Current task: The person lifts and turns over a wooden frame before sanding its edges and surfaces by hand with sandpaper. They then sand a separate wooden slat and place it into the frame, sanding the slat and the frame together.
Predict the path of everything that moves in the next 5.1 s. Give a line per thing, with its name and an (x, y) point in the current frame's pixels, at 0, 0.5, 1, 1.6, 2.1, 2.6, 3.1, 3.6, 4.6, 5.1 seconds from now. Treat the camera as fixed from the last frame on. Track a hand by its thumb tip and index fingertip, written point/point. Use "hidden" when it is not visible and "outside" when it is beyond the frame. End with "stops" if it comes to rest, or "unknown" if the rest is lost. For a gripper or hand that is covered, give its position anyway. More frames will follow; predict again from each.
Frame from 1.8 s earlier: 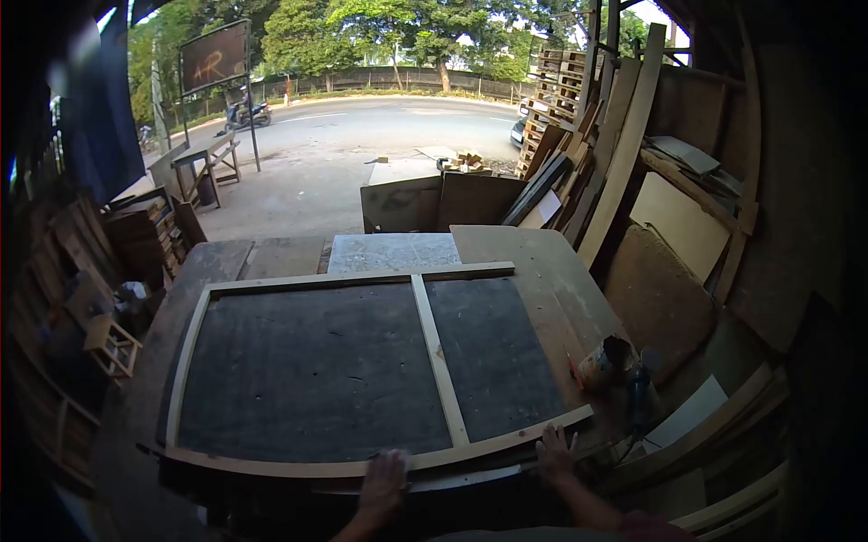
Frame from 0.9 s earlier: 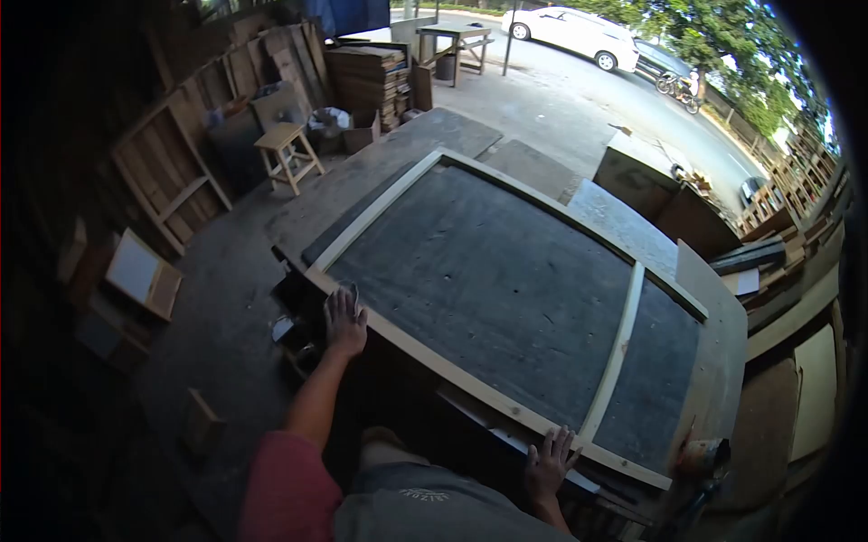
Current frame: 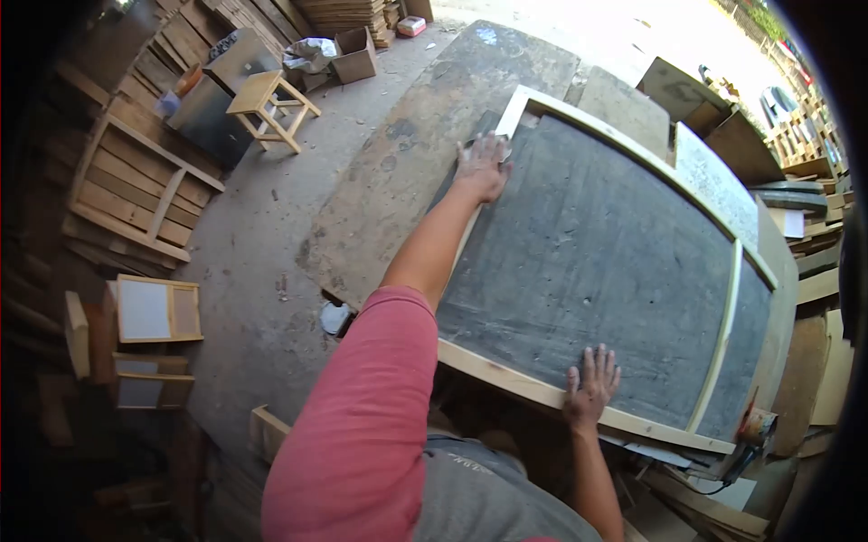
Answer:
small piece of sandpaper: (490, 146) (467, 212) (441, 288) (436, 293) (474, 197) (502, 126) (501, 148) (496, 145) (500, 120) (523, 101)
left hand: (512, 168)/(502, 141) (483, 238)/(478, 205) (451, 312)/(451, 274) (442, 321)/(456, 292) unknown
right hand: (572, 369)/(588, 350) (576, 369)/(594, 350) (579, 370)/(596, 352) (579, 371)/(596, 352) (708, 361)/(723, 357) (713, 362)/(725, 360) (714, 362)/(725, 362) (719, 358)/(729, 360) stops

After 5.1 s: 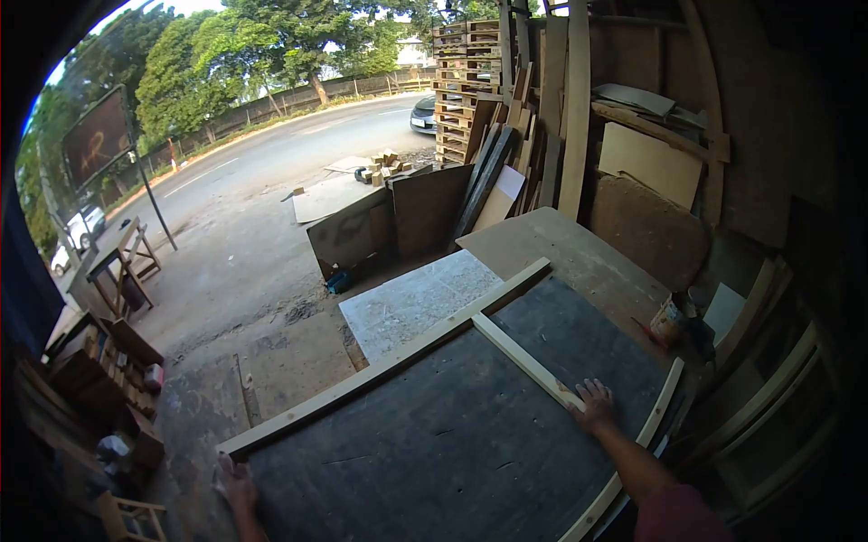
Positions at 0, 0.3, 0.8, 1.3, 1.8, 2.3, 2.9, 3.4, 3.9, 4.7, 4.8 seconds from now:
small piece of sandpaper: (225, 469) (225, 467) (231, 486) (236, 481) (238, 502) outside outside (225, 466) outside outside outside
left hand: (239, 465)/(222, 458) (235, 462)/(219, 455) (239, 481)/(222, 465) (254, 481)/(235, 469) (256, 497)/(235, 486) outside outside (239, 463)/(221, 454) outside outside outside

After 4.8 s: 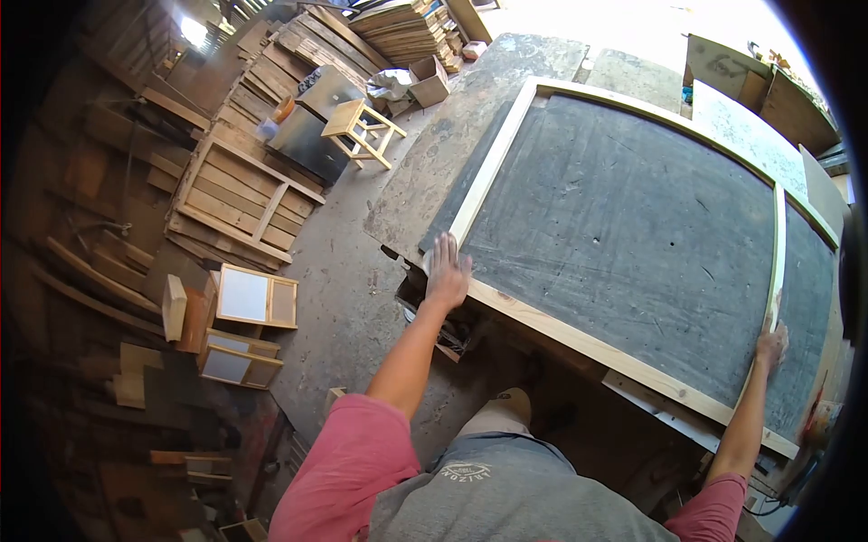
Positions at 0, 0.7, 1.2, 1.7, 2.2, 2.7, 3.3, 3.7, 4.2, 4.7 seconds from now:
small piece of sandpaper: (442, 252) (454, 228) (527, 88) (508, 122) (436, 257) (496, 141) (634, 102) (541, 85) (536, 83) (551, 89)
left hand: (467, 257)/(447, 236) (477, 246)/(461, 218) (545, 95)/(530, 81) (524, 130)/(509, 113) (459, 280)/(445, 248) (527, 153)/(506, 130) (655, 108)/(645, 91) (566, 82)/(547, 73) (555, 77)/(541, 73) (570, 86)/(557, 83)

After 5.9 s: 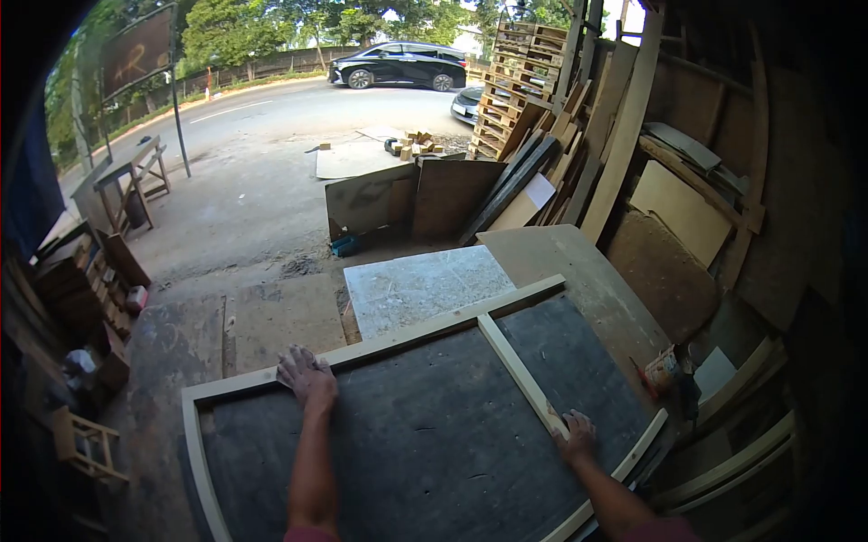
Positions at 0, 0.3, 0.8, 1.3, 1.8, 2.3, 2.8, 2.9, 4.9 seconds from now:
small piece of sandpaper: (298, 367) (214, 385) (206, 392) (209, 391) (204, 390) (196, 390) (229, 384) (188, 394) hidden
left hand: (323, 362)/(300, 350) (230, 373)/(211, 368) (224, 377)/(207, 370) (228, 375)/(208, 372) (218, 372)/(200, 373) (207, 374)/(190, 375) (241, 378)/(225, 368) (204, 381)/(191, 378) (261, 372)/(244, 361)

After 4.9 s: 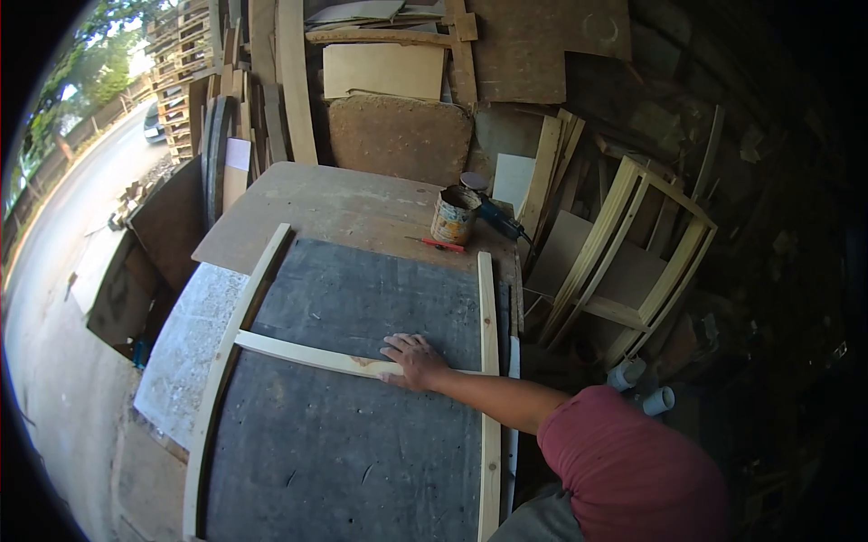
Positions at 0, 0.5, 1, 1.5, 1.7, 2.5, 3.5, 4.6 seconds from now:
small piece of sandpaper: hidden (199, 471) outside outside (190, 539) (197, 449) outside (185, 526)
left hand: outside (206, 465)/(185, 459) (197, 540)/(185, 541) outside (189, 523)/(176, 529) (205, 436)/(183, 438) outside (184, 521)/(175, 521)

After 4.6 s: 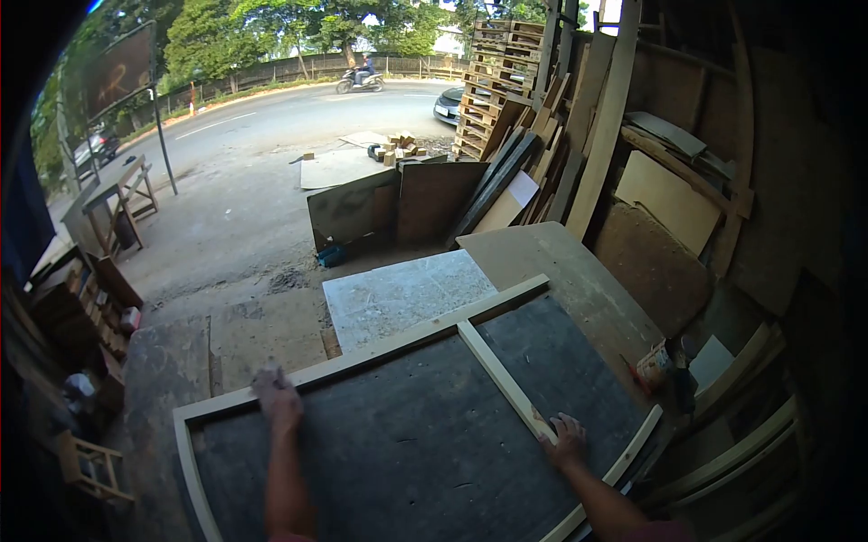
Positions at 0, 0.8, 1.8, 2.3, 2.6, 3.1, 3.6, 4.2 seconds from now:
small piece of sandpaper: (270, 381) (218, 409) (363, 359) (357, 358) (246, 398) (245, 391) (324, 369) (380, 349)
left hand: (276, 378)/(264, 370) (241, 399)/(226, 391) (375, 365)/(358, 347) (374, 366)/(357, 349) (262, 395)/(245, 381) (257, 386)/(234, 382) (334, 368)/(309, 356) (398, 351)/(376, 337)

